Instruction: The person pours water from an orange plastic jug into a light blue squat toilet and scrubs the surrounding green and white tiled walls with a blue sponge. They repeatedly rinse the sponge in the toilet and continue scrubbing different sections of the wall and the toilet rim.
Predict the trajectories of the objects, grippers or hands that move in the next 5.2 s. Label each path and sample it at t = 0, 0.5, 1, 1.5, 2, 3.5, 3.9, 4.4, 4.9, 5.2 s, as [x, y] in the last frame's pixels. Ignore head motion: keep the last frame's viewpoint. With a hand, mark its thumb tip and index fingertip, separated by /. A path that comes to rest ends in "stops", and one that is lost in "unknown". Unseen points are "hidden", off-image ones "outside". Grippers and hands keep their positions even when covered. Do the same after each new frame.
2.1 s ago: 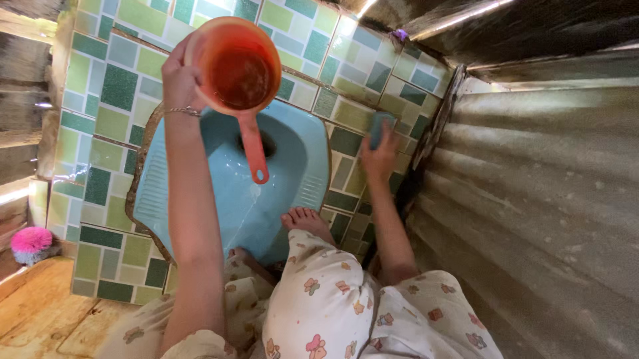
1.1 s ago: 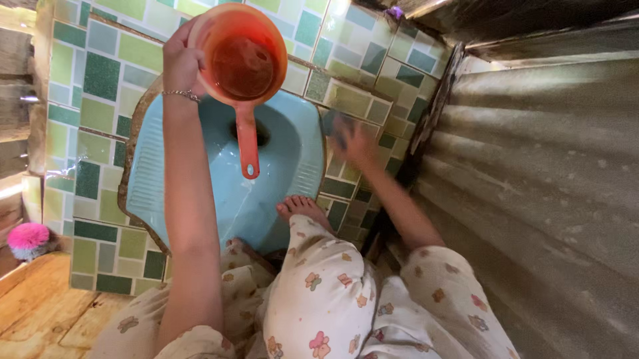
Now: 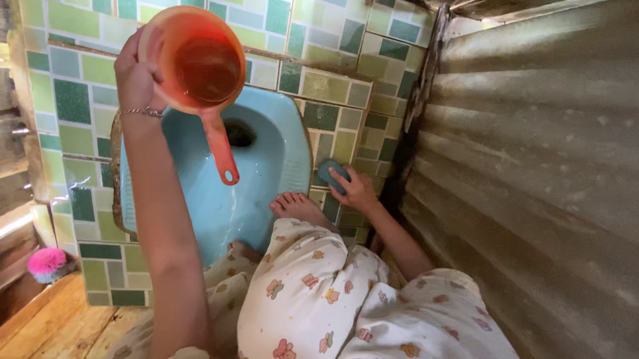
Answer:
orange plastic water dipper: [196, 62] [197, 72] [197, 75] [197, 71] [199, 76] [198, 90] [207, 69] [147, 54] [87, 53] [67, 62]
blue scrub brush: [333, 176] [344, 113] [341, 81] [345, 119] [327, 155] [200, 79] [245, 68] [201, 59] [137, 39] [96, 47]
left hand: [160, 74]/[154, 26] [163, 81]/[154, 35] [164, 84]/[156, 36] [164, 83]/[156, 38] [169, 86]/[157, 42] [158, 47]/[164, 40] [174, 60]/[175, 21] [109, 45]/[97, 10] [43, 13]/[54, 8] [33, 21]/[43, 12]
right hand: [332, 187]/[333, 166] [339, 127]/[349, 106] [336, 95]/[345, 72] [342, 133]/[348, 110] [327, 164]/[328, 141] [199, 68]/[197, 59] [257, 46]/[241, 63] [214, 39]/[195, 60] [150, 20]/[129, 43] [96, 36]/[94, 45]

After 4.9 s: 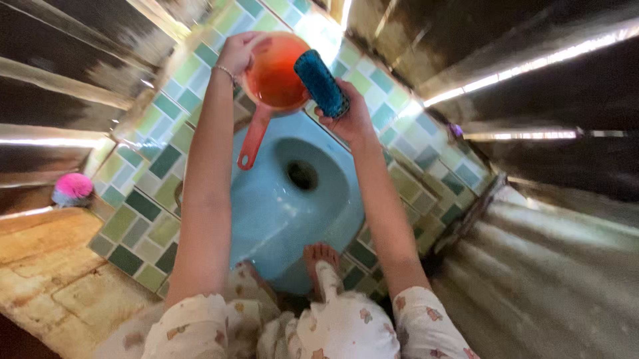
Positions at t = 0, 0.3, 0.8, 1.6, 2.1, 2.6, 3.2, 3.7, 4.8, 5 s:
orange plastic water dipper: [276, 73] [259, 71] stops
blue scrub brush: [321, 85] [292, 75] [356, 107] [439, 148] [425, 152] [445, 152] [450, 148] [441, 131] [415, 116] [458, 153]
left hand: [262, 37]/[268, 37] [252, 37]/[260, 36] [246, 44]/[258, 33] [394, 136]/[400, 130] [394, 143]/[391, 144] stops
right hand: [339, 80]/[313, 84] [301, 70]/[290, 72] [262, 78]/[265, 78] [456, 157]/[433, 146] [406, 144]/[423, 135] [422, 149]/[445, 139] [432, 141]/[459, 137] [424, 135]/[441, 118] [409, 131]/[417, 106] [445, 164]/[460, 146]

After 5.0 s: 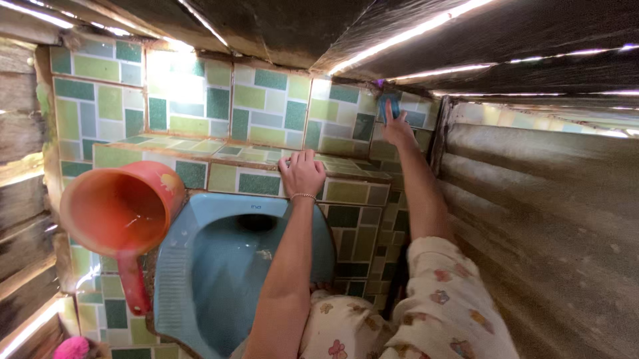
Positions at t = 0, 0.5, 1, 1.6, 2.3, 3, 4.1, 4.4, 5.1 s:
blue scrub brush: [388, 108] [367, 127] [329, 143] [311, 138] [315, 132] [338, 147] [337, 159] [326, 163] [307, 155]
left hand: [315, 159]/[313, 156] [313, 160]/[311, 156] [314, 159]/[311, 153] [314, 157]/[310, 151] [312, 160]/[310, 154] [312, 158]/[311, 152] [310, 158]/[313, 138] [310, 158]/[312, 138] [306, 156]/[306, 137]
right hand: [381, 128]/[387, 99] [366, 132]/[371, 120] [338, 148]/[322, 137] [323, 138]/[305, 139] [330, 140]/[309, 134] [339, 161]/[325, 141] [328, 154]/[342, 160] [316, 156]/[333, 159] [297, 142]/[306, 153]

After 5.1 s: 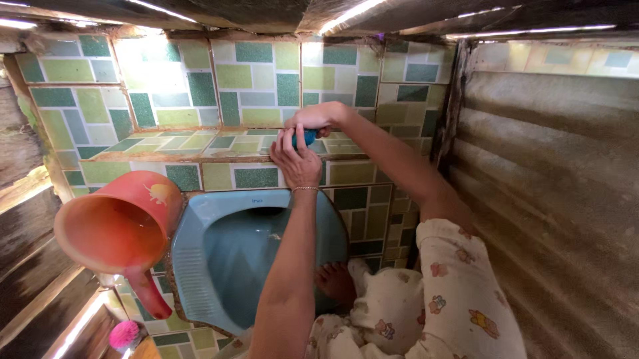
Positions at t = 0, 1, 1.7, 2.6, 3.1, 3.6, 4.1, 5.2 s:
blue scrub brush: [306, 138] [344, 139] [359, 142] [370, 133] [381, 140] [400, 145] [285, 134] [315, 141]
left hand: [301, 144]/[297, 126] [302, 146]/[300, 123] [302, 143]/[302, 120] [305, 145]/[308, 128] [304, 143]/[310, 131] [305, 145]/[309, 130] [306, 145]/[302, 122] [259, 212]/[256, 197]
right hand: [292, 125]/[304, 135] [333, 134]/[339, 138] [356, 142]/[356, 132] [362, 132]/[355, 121] [380, 139]/[373, 136] [400, 143]/[390, 139] [287, 128]/[278, 122] [315, 154]/[304, 129]

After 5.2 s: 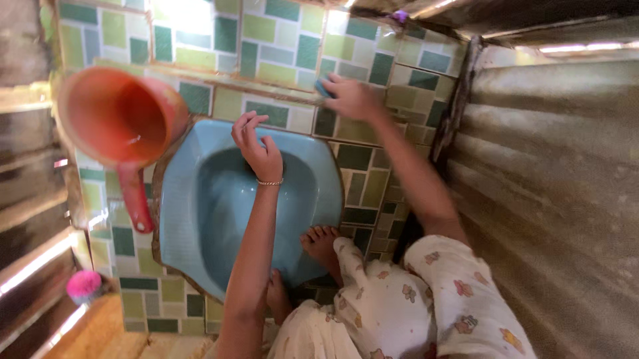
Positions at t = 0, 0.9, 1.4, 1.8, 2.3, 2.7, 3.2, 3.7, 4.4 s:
orange plastic water dipper: [121, 117] [121, 117] [135, 115] [253, 118] [386, 155] [371, 144] [330, 111] [329, 116] [349, 126]
blue scrub brush: [327, 90] [258, 110] [347, 136] [410, 136] [388, 146] [375, 151] [393, 159] [396, 129] [459, 99]
left hand: [263, 139]/[263, 119] [149, 170]/[151, 161] [99, 169]/[97, 139] [193, 134]/[190, 110] [348, 144]/[349, 120] [328, 135]/[328, 108] [278, 109]/[276, 88] [278, 123]/[274, 110] [429, 159]/[425, 165]
right hand: [326, 102]/[319, 76] [269, 139]/[258, 106] [341, 160]/[344, 132] [395, 147]/[413, 121] [383, 176]/[384, 147] [375, 173]/[372, 151] [421, 156]/[397, 157] [426, 129]/[385, 121] [477, 106]/[450, 92]

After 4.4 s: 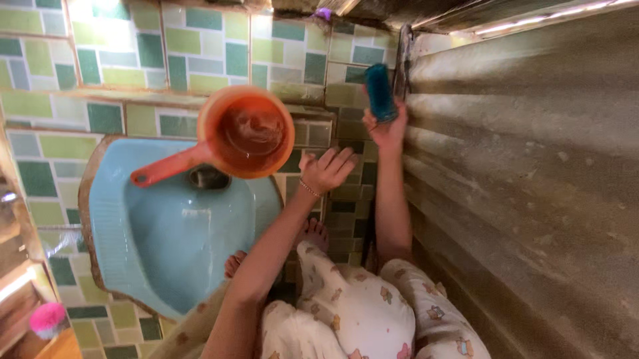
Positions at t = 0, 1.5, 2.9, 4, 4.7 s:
blue scrub brush: [379, 93] [335, 54] [345, 86] [337, 148] [332, 125]
left hand: [348, 157]/[345, 163] [334, 123]/[334, 111] stops
right hand: [397, 98]/[371, 87] [341, 67]/[337, 81] [345, 107]/[345, 85] [342, 162]/[335, 139] [336, 142]/[331, 121]

